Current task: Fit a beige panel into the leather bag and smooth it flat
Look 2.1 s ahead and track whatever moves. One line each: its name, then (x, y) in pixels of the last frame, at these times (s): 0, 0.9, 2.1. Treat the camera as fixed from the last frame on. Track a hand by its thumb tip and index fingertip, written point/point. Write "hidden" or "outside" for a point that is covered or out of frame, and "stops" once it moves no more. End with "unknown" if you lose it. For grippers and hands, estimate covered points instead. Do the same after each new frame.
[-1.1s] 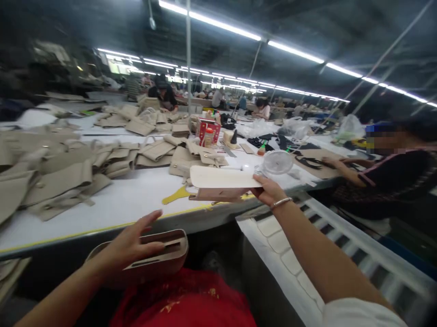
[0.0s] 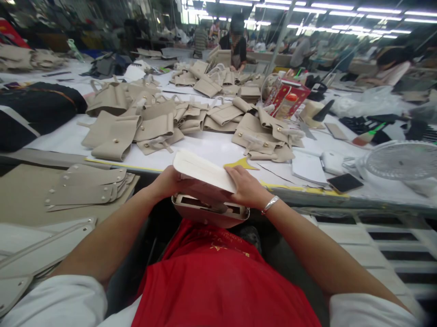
beige insert panel: (205, 176) (209, 188) (200, 200)
beige leather bag: (210, 212) (206, 212) (199, 211)
left hand: (195, 181)/(197, 166) (171, 183)/(171, 173) (178, 195)/(188, 185)
right hand: (225, 193)/(225, 169) (226, 205)/(227, 178) (219, 215)/(216, 198)

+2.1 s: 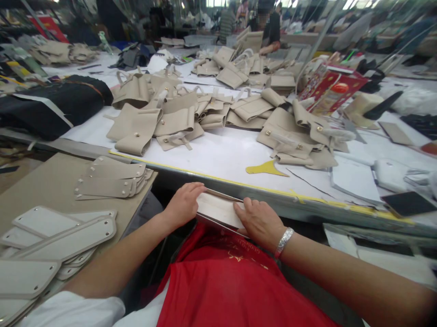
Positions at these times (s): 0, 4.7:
beige insert panel: (220, 209) (233, 213)
beige leather bag: (218, 221) (231, 230)
left hand: (197, 202)/(208, 191) (200, 197)/(190, 207)

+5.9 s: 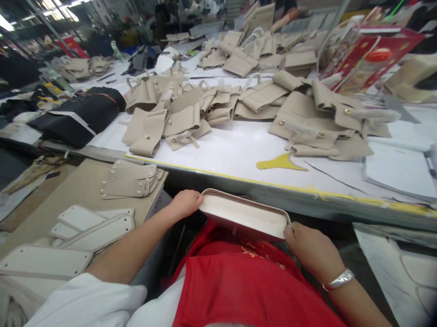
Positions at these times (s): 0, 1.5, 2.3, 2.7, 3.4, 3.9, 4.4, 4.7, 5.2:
beige insert panel: (244, 215) (243, 216) (245, 215) (244, 214) (237, 212) (236, 211) (234, 209) (239, 213) (237, 212)
beige leather bag: (242, 229) (240, 231) (242, 229) (241, 228) (233, 220) (232, 219) (230, 217) (236, 225) (236, 226)
left hand: (203, 196)/(198, 205) (201, 199)/(199, 204) (207, 196)/(200, 202) (210, 200)/(199, 201) (263, 250)/(276, 235) (266, 252)/(275, 234) (264, 250)/(277, 228) (202, 189)/(197, 195) (208, 199)/(203, 198)

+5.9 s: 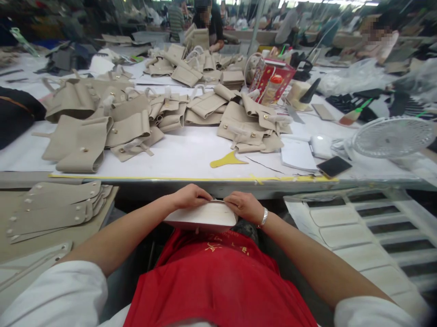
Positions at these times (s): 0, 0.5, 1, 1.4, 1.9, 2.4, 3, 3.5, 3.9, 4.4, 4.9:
beige insert panel: (203, 215) (203, 216) (200, 214) (194, 213) (195, 212) stops
beige leather bag: (201, 226) (202, 224) (199, 223) (192, 224) (193, 224) (201, 223) (205, 222) stops
left hand: (206, 203)/(213, 203) (203, 206)/(213, 205) (192, 204)/(204, 203) (165, 203)/(179, 200) (165, 204)/(173, 201) (201, 227)/(204, 226) (202, 225)/(206, 222) (201, 227)/(206, 224) (202, 223)/(203, 223) (202, 226)/(201, 228) (204, 220)/(201, 222)
right hand: (226, 204)/(223, 204) (221, 202)/(225, 206) (204, 202)/(211, 199) (182, 201)/(190, 197) (198, 202)/(205, 198) (221, 230)/(219, 228) (222, 227)/(220, 228) (222, 230)/(219, 229) (220, 225)/(221, 226) (222, 230)/(220, 229) (221, 223)/(221, 222)

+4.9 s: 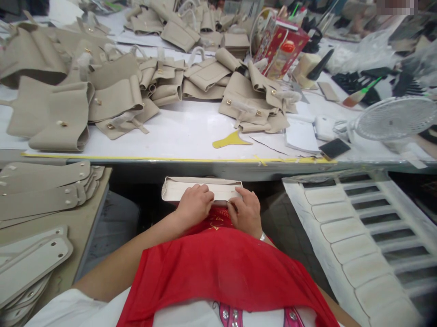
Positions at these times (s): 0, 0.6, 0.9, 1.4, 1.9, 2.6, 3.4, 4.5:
beige leather bag: (215, 203) (214, 204) (215, 203) (215, 204) (212, 203) (210, 198) (202, 200) (198, 200)
left hand: (213, 200)/(210, 203) (210, 205)/(207, 208) (212, 201)/(209, 204) (210, 201)/(211, 197) (208, 199)/(209, 200) (208, 195)/(208, 198) (191, 195)/(190, 199) (168, 196)/(168, 197)
right hand: (231, 203)/(230, 202) (230, 206)/(229, 205) (230, 203)/(232, 200) (229, 202)/(239, 206) (225, 202)/(219, 210) (214, 199)/(206, 205) (203, 199)/(196, 205) (179, 198)/(169, 205)

